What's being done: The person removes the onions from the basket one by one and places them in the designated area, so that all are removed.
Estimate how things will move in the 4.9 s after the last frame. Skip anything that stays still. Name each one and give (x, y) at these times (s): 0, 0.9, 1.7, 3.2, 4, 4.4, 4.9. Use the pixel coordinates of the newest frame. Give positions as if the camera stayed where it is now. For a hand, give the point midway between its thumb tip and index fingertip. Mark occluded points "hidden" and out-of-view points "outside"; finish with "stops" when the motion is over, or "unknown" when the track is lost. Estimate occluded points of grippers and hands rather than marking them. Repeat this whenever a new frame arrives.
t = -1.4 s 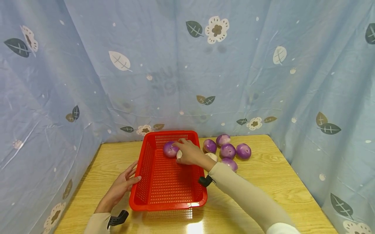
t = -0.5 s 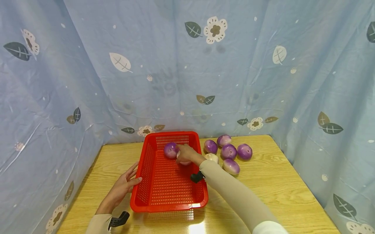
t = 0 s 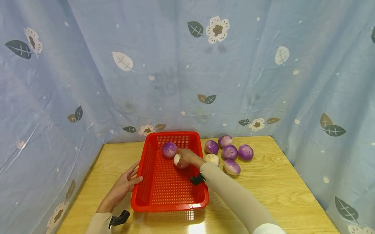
white onion with purple tinge: (181, 161) (172, 155) (169, 158) (200, 157) (225, 157) (238, 159) (249, 164)
right hand: (177, 161) (169, 157) (165, 160) (198, 158) (223, 157) (237, 159) (248, 162)

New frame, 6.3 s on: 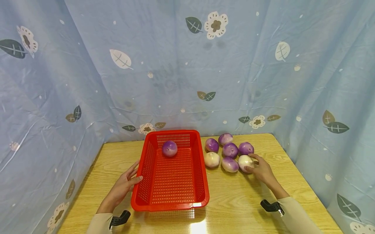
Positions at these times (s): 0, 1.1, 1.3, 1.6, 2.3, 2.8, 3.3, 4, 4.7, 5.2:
right hand: (249, 162) (242, 155) (239, 154) (230, 154) (207, 151) (192, 151) (177, 151) (169, 145) (168, 145) (167, 148)

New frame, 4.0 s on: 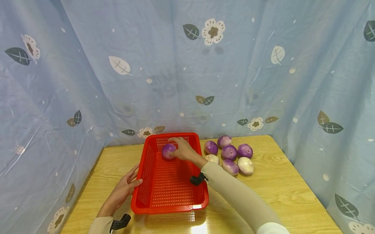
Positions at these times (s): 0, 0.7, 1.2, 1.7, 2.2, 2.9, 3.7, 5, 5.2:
purple onion: (169, 151) (169, 151) (168, 152) (167, 157) (164, 154) (160, 153) (167, 154) (197, 163) (203, 163)
right hand: (168, 148) (167, 147) (166, 150) (165, 155) (161, 153) (158, 151) (166, 152) (197, 162) (202, 163)

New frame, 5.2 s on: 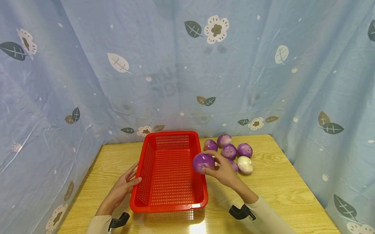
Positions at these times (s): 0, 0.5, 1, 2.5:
purple onion: (203, 163) (211, 168) (216, 172) (216, 176)
right hand: (203, 163) (212, 166) (217, 170) (219, 174)

